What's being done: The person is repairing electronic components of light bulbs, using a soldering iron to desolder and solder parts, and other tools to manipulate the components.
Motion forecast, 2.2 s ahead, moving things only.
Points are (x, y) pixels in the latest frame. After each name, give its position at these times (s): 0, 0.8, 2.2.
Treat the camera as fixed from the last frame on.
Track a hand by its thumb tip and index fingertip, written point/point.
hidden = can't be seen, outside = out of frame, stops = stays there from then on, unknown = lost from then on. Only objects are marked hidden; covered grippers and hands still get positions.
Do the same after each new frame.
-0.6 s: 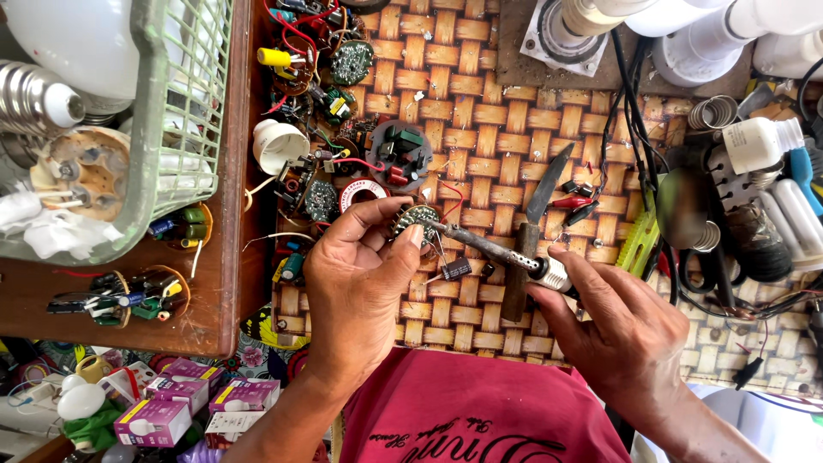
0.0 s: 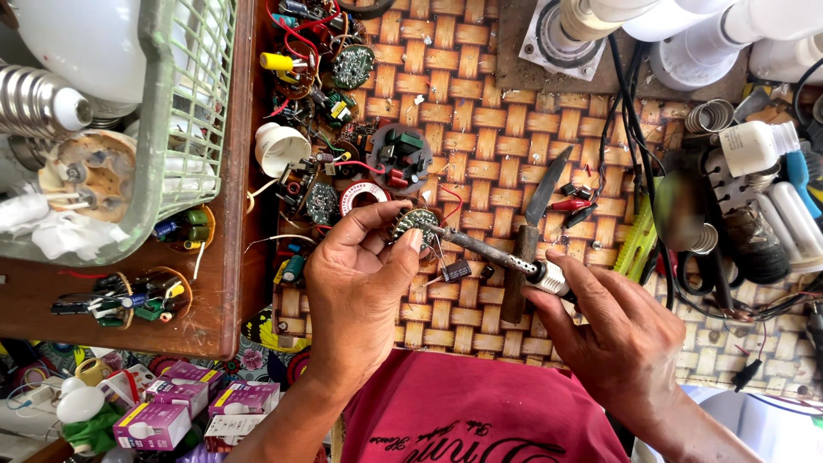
soldering iron: (527, 268) (530, 269) (511, 257)
round green circuit board: (415, 226) (418, 228) (433, 239)
left hand: (417, 238)/(404, 208) (419, 240)/(407, 208) (434, 250)/(431, 218)
right hand: (528, 289)/(556, 255) (533, 293)/(560, 257) (498, 296)/(513, 267)

